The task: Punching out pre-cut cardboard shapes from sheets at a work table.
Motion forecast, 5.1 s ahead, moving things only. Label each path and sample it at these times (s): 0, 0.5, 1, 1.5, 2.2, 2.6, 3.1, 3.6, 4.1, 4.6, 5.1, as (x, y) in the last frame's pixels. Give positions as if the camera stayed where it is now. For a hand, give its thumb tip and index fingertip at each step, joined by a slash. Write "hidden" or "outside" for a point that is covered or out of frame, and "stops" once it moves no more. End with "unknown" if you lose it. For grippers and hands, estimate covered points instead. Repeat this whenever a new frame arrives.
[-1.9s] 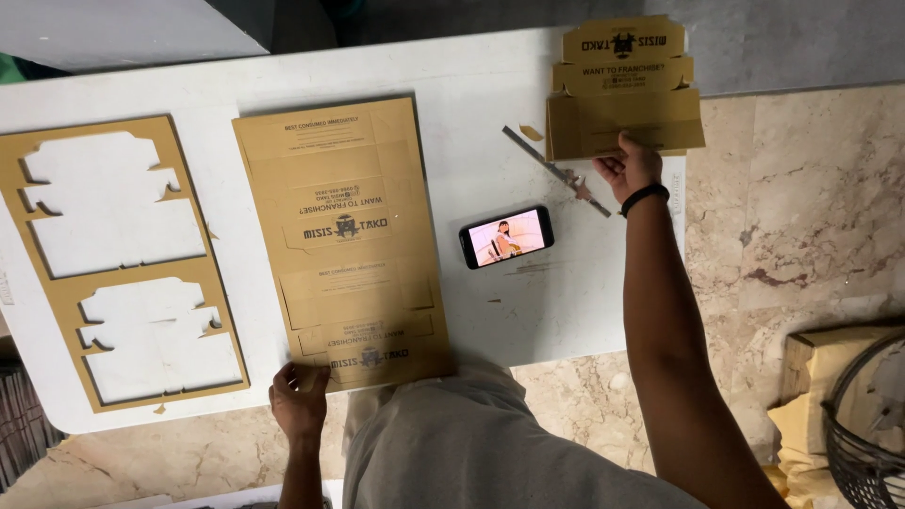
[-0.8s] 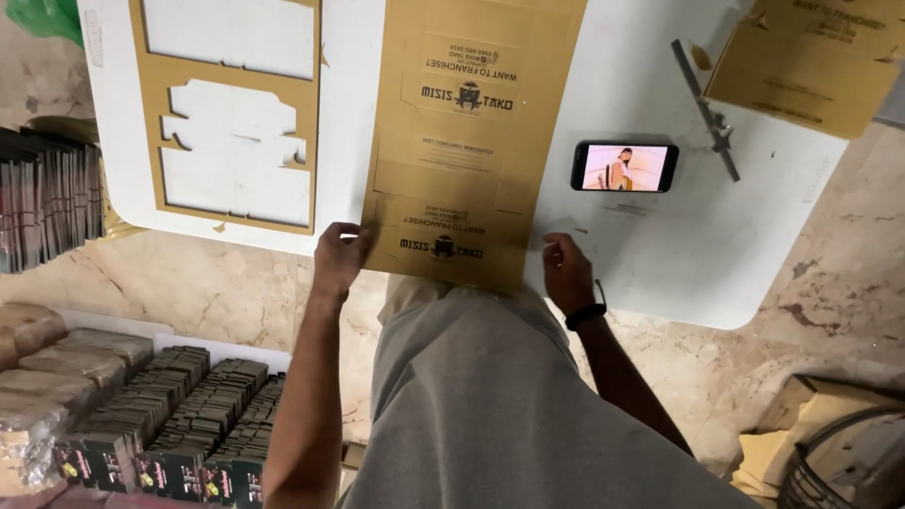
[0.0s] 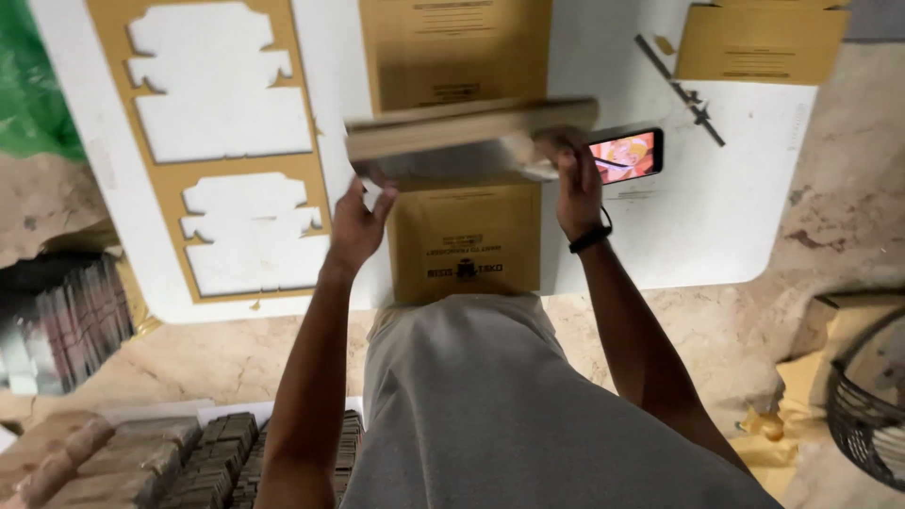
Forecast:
bunch of brown pre-cut cardboard sheets: (471, 139) (470, 105) (462, 139) (463, 145) (461, 138) (464, 134) (461, 139) (464, 145) (463, 143) stops
left hand: (392, 190)/(378, 178) (393, 149)/(380, 141) (401, 263)/(385, 238) (397, 284)/(383, 242) (395, 263)/(381, 237) (402, 239)/(396, 240) (399, 246)/(389, 243) (391, 242)/(388, 243) (401, 243)/(393, 243) (402, 267)/(389, 272) (413, 260)/(403, 263)
right hand: (567, 152)/(561, 146) (560, 117)/(558, 122) (533, 262)/(556, 228) (529, 281)/(545, 239) (527, 279)/(543, 242) (525, 255)/(537, 243) (381, 234)/(404, 251) (405, 245)/(414, 262) (396, 259)/(412, 276) (418, 266)/(434, 280) (423, 274)/(434, 286)

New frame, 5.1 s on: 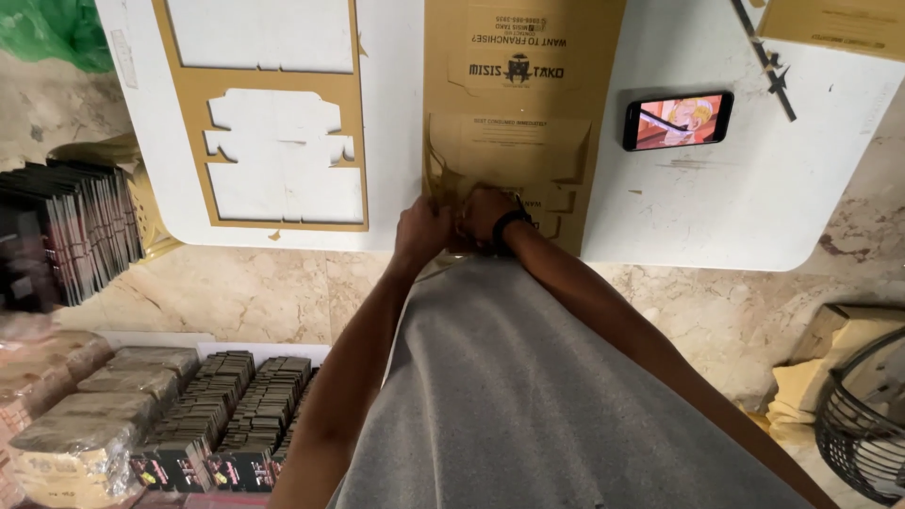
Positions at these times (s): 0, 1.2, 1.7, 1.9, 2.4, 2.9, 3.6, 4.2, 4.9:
bunch of brown pre-cut cardboard sheets: (516, 82) (524, 77) (516, 84) (513, 96) (510, 108) (510, 107) (502, 106) (504, 101) (509, 98)
left hand: (449, 210)/(437, 213) (461, 196)/(437, 202) (450, 215)/(423, 207) (455, 228)/(421, 206) (521, 218)/(567, 169) (555, 247)/(561, 173) (556, 237)/(561, 166) (574, 211)/(555, 140) (564, 204)/(533, 127)
right hand: (461, 225)/(471, 238) (466, 215)/(469, 228) (566, 228)/(579, 233) (572, 235)/(580, 239) (563, 242)/(559, 239) (566, 231)/(557, 241) (541, 235)/(552, 253) (561, 226)/(561, 236) (555, 227)/(568, 245)

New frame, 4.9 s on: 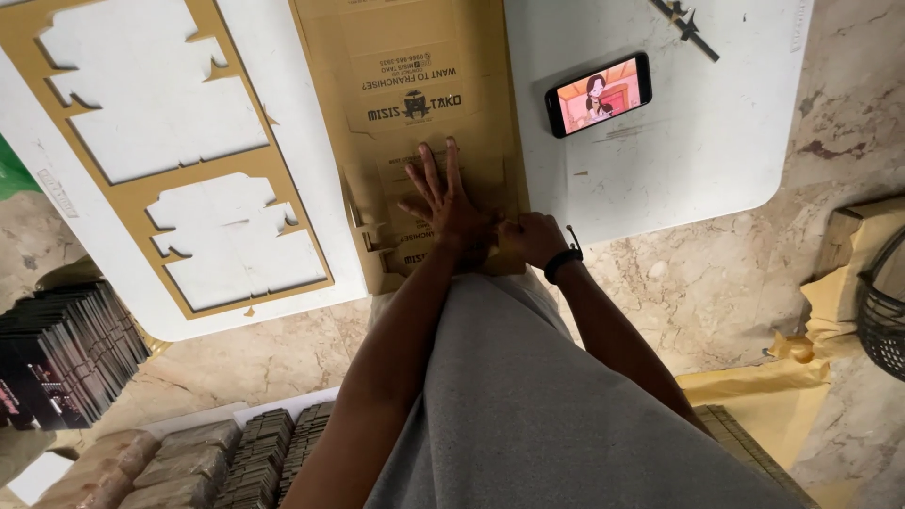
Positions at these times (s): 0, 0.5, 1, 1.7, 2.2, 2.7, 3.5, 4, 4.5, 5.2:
left hand: (502, 205)/(446, 142) (496, 207)/(444, 144) (505, 209)/(445, 144) (487, 207)/(449, 145) (491, 238)/(472, 162) (481, 236)/(471, 160) (488, 198)/(432, 139) (491, 185)/(420, 133) (493, 220)/(452, 149) (497, 211)/(450, 150)
right hand: (502, 229)/(522, 241) (498, 228)/(511, 238) (501, 232)/(511, 237) (491, 221)/(501, 229) (489, 215)/(493, 223) (490, 223)/(487, 233) (498, 206)/(514, 214) (499, 194)/(515, 214) (491, 208)/(514, 215) (494, 204)/(512, 221)

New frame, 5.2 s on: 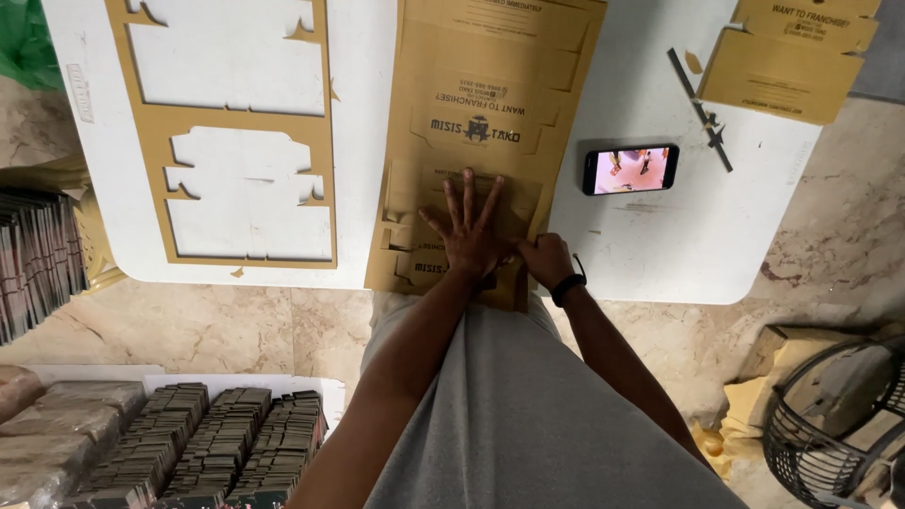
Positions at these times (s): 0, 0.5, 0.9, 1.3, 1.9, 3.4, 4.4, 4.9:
bunch of brown pre-cut cardboard sheets: (475, 141) (475, 139) (477, 145) (476, 142) (479, 141) (487, 141) (477, 142) (459, 118)
left hand: (521, 248)/(497, 180) (506, 248)/(500, 181) (503, 235)/(490, 174) (517, 225)/(478, 168) (482, 232)/(475, 186) (406, 221)/(399, 214) (411, 219)/(398, 218) (423, 234)/(414, 218)
right hand: (522, 241)/(535, 261) (507, 234)/(522, 254) (517, 238)/(525, 247) (536, 237)/(531, 245) (528, 231)/(528, 233) (546, 181)/(568, 175) (392, 250)/(425, 269) unknown

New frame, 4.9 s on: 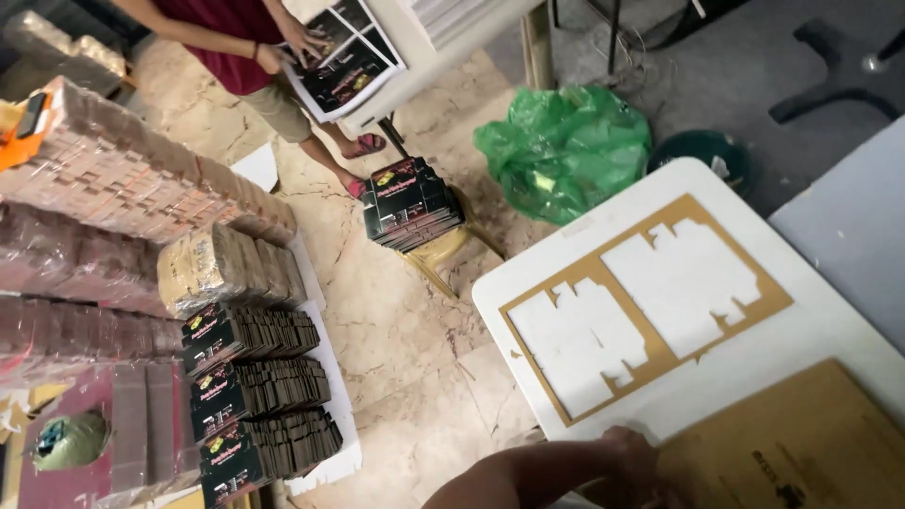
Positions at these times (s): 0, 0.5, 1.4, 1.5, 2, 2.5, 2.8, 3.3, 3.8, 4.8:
bunch of brown pre-cut cardboard sheets: (775, 474) (783, 472) (783, 488) (781, 486) (772, 489) (774, 498) (772, 497) (770, 500) outside outside
left hand: (651, 497)/(642, 475) (649, 462)/(641, 466) (648, 476)/(644, 463) (605, 476)/(632, 463) (646, 479)/(634, 478) (648, 500)/(641, 460) (655, 469)/(643, 457) (650, 473)/(641, 459) (655, 468)/(645, 458) (656, 496)/(648, 480)

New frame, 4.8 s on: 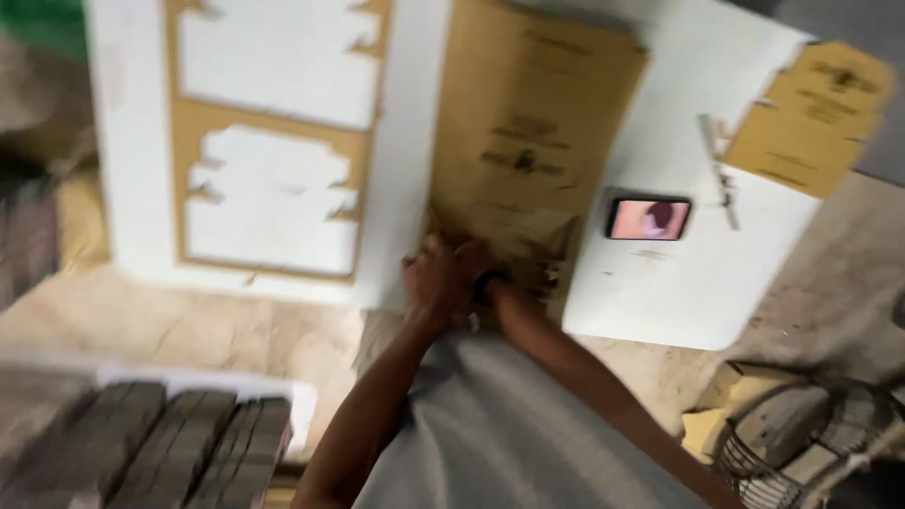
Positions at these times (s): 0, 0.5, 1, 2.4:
left hand: (452, 260)/(439, 253) (448, 237)/(437, 242) (387, 248)/(395, 249) (404, 460)/(416, 442)
right hand: (450, 264)/(460, 273) (455, 259)/(452, 274) (503, 318)/(506, 301) (513, 306)/(503, 291)

